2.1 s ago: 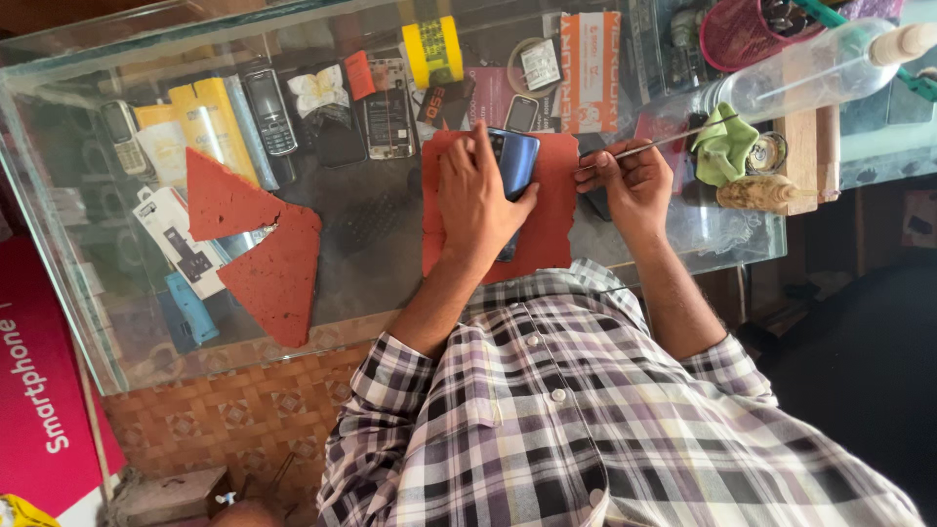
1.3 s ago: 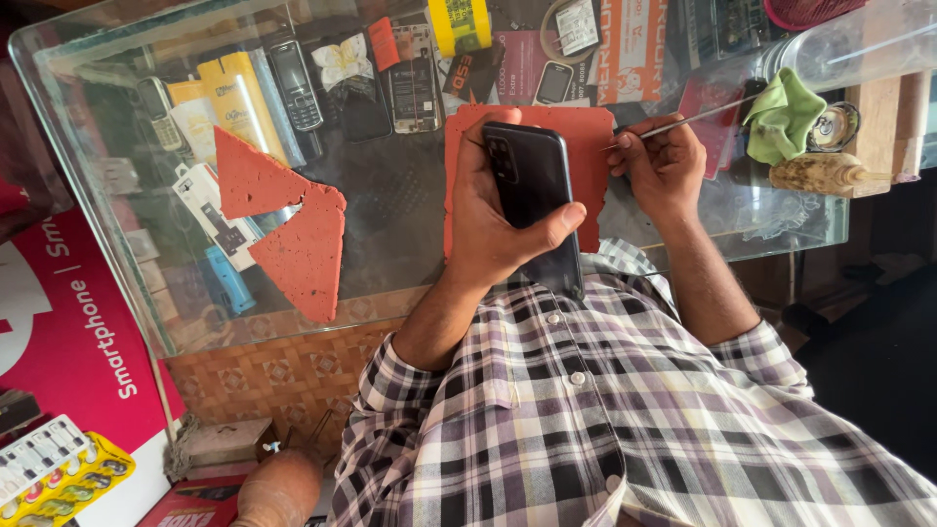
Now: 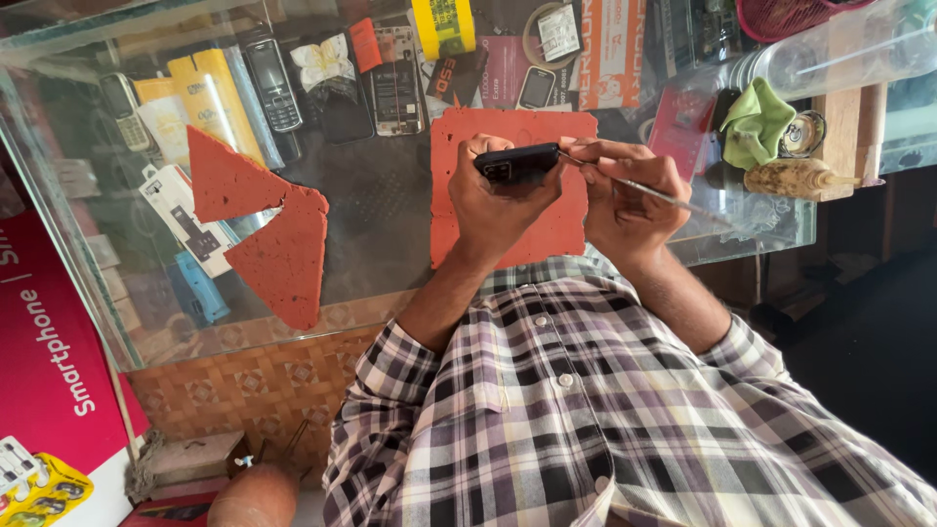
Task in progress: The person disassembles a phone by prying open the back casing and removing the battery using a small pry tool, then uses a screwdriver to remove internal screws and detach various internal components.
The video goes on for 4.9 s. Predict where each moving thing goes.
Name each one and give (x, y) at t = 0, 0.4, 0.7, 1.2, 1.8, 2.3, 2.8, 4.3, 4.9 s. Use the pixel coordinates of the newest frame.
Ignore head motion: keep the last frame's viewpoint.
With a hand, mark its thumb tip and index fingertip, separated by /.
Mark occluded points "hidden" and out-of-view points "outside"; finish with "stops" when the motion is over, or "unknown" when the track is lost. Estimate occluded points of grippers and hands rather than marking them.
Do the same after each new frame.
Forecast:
smartphone body: (518, 158) (522, 163) (525, 166) (523, 164) (501, 183) (491, 188) (480, 186) (472, 184) (472, 184)
blue phone back cover: (515, 171) (520, 177) (524, 179) (521, 177) (492, 186) (485, 195) (473, 193) (466, 192) (466, 192)
thin metal pry tool: (647, 189) (673, 141) (671, 113) (654, 109) (608, 114) (581, 125) (559, 139) (552, 150) (571, 167)
left hand: (562, 171)/(507, 150) (566, 170)/(509, 153) (571, 176)/(516, 154) (567, 172)/(513, 153) (529, 169)/(496, 141) (480, 159)/(468, 142) (479, 142)/(445, 139) (465, 152)/(437, 143) (466, 155)/(434, 139)
right hand: (590, 160)/(608, 163) (598, 145)/(614, 140) (597, 140)/(614, 136) (586, 142)/(603, 135) (544, 143)/(555, 139) (517, 148)/(526, 146) (506, 156)/(514, 152) (506, 176)/(515, 172) (512, 198)/(520, 193)

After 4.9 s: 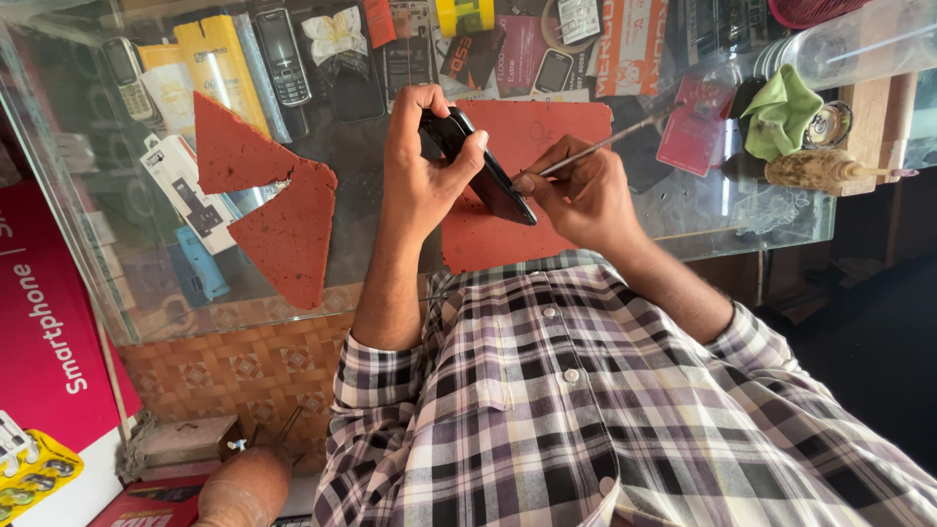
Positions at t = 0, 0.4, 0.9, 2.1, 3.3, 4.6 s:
smartphone body: (486, 164) (488, 167) (482, 160) (483, 158) (532, 139) (516, 143)
blue phone back cover: (479, 173) (481, 174) (475, 167) (483, 169) (524, 157) (510, 166)
thin metal pry tool: (589, 151) (601, 167) (610, 172) (642, 137) (677, 130) (626, 121)
left hand: (481, 134)/(448, 115) (486, 141)/(453, 114) (466, 132)/(434, 108) (522, 175)/(513, 155) (563, 176)/(510, 130) (557, 168)/(518, 159)
right hand: (525, 182)/(534, 177) (529, 198)/(533, 195) (539, 207)/(545, 202) (565, 157)/(569, 152) (592, 142)/(601, 129) (567, 142)/(570, 141)

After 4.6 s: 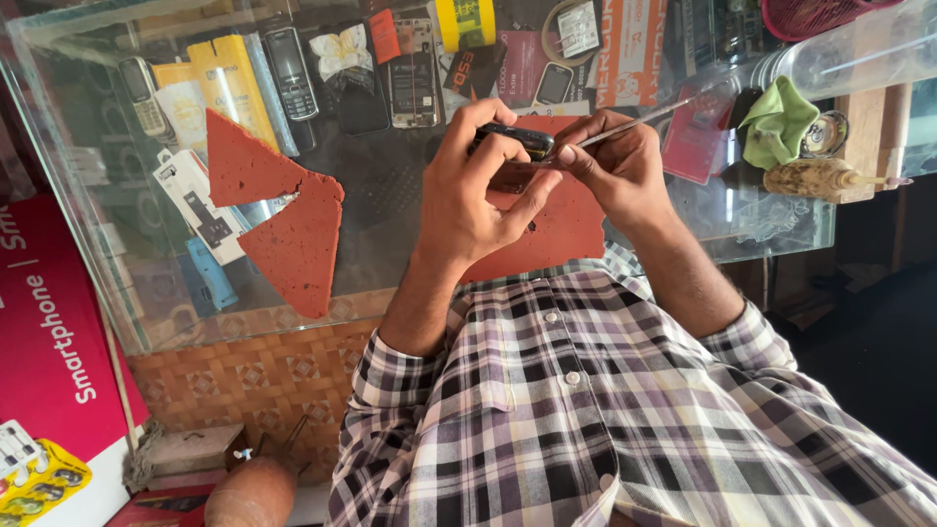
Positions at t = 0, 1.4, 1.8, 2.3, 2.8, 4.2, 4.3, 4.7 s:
smartphone body: (515, 149) (487, 131) (471, 133) (470, 126) (468, 110) (460, 111) (462, 110) (468, 115)
blue phone back cover: (509, 171) (474, 148) (454, 142) (450, 139) (448, 128) (450, 143) stops
thin metal pry tool: (622, 127) (596, 145) (585, 165) (586, 156) (579, 165) (592, 150) (588, 153) (581, 139)
left hand: (555, 174)/(517, 164) (525, 142)/(468, 99) (495, 139)/(444, 97) (483, 130)/(436, 85) (474, 108)/(427, 69) (438, 106)/(397, 90) (439, 105)/(397, 87) (438, 109)/(406, 84)
right hand: (565, 148)/(568, 147) (524, 164)/(529, 163) (516, 182)/(519, 181) (521, 185)/(524, 184) (525, 175)/(528, 174) (530, 158)/(533, 159) (530, 159)/(531, 158) (520, 164)/(522, 173)

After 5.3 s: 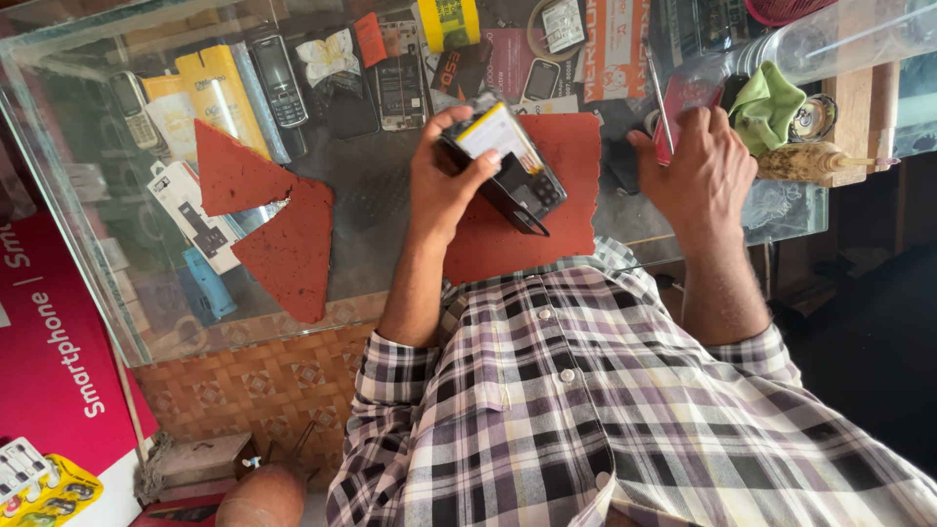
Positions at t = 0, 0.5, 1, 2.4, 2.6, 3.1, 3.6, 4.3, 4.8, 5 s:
smartphone body: (509, 155) (534, 176) (537, 168) (549, 151) (561, 146) (560, 153) (570, 157) stops
blue phone back cover: (495, 190) (452, 193) (358, 139) (360, 179) (360, 179) (360, 179) (360, 179) (368, 169) (402, 171) (426, 183)
small orange screwdriver: hidden hidden hidden hidden hidden (604, 204) (579, 177) (549, 189) (562, 186) (559, 185)
red rectangular work mat: (520, 196) (520, 196) (520, 196) (539, 169) (552, 161) stops
left hand: (494, 156)/(468, 113) (459, 165)/(397, 97) (409, 147)/(354, 97) (523, 269)/(489, 196) (549, 254)/(500, 174) (534, 201)/(508, 128) (542, 212)/(514, 137) (441, 170)/(380, 139) (406, 174)/(405, 145) (457, 183)/(452, 145)
right hand: (631, 139)/(675, 132) (554, 156)/(562, 124) (568, 170)/(588, 121) unknown

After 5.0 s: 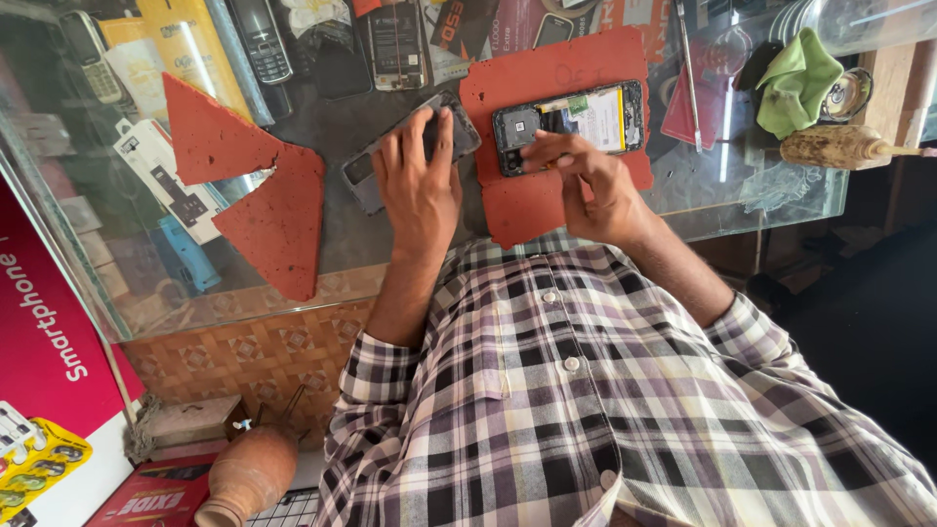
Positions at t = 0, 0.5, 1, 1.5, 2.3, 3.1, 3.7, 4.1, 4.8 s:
blue phone back cover: (410, 152) (387, 130) stops
small orange screwdriver: (556, 158) (562, 144) (558, 150) (594, 134) (607, 105) (564, 120) (542, 125) (549, 118) (557, 120)
left hand: (445, 152)/(441, 109) (514, 166)/(500, 137) (535, 174)/(525, 150) (545, 167)/(533, 166) (528, 151)/(518, 150) (414, 119)/(400, 108) (412, 125)/(408, 105) (466, 131)/(465, 106) (534, 169)/(522, 140)
right hand: (553, 170)/(564, 154) (544, 164)/(571, 134) (547, 164)/(564, 140) (580, 150)/(624, 109) (588, 126)/(642, 74) (553, 133)/(579, 104) (539, 140)/(543, 121) (542, 136)/(552, 107) (551, 127)/(570, 88)

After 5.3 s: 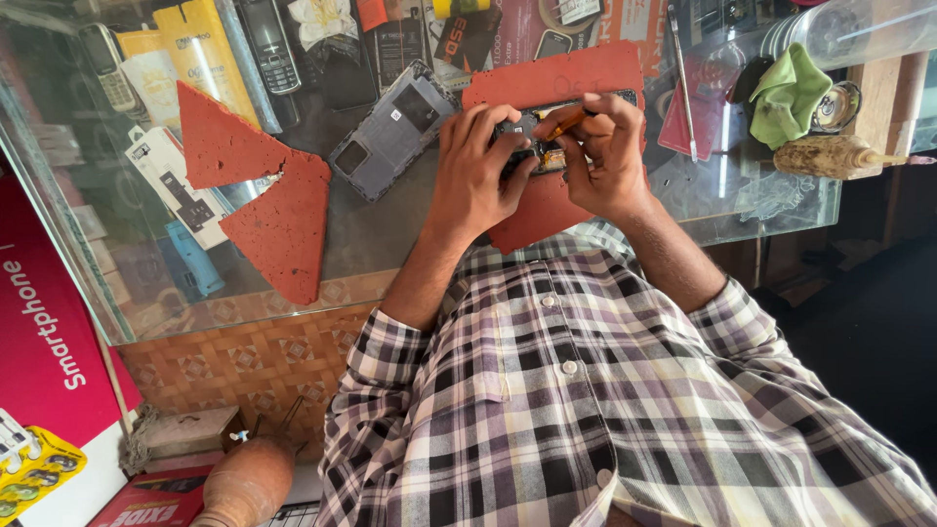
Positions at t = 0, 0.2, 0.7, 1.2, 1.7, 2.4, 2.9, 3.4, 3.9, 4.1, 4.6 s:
small orange screwdriver: (568, 123) (589, 112) (600, 106) (567, 120) (546, 137) (550, 128) (586, 110) (566, 91) (557, 100) (541, 107) (545, 102)
left hand: (534, 162)/(522, 145) (535, 147)/(528, 138) (531, 141)/(518, 128) (504, 155)/(509, 129) (504, 154)/(509, 129) (506, 156)/(512, 131) (549, 155)/(537, 143) (448, 136)/(445, 127) (412, 134)/(410, 123) (410, 132)/(404, 110) (475, 143)/(474, 121)
right hand: (567, 136)/(586, 100) (581, 129)/(616, 87) (586, 124)/(628, 75) (555, 138)/(591, 104) (541, 142)/(550, 118) (545, 141)/(565, 109) (578, 127)/(612, 81) (551, 113)/(588, 66) (546, 117)/(570, 80) (536, 121)/(538, 102) (537, 111)/(546, 83)

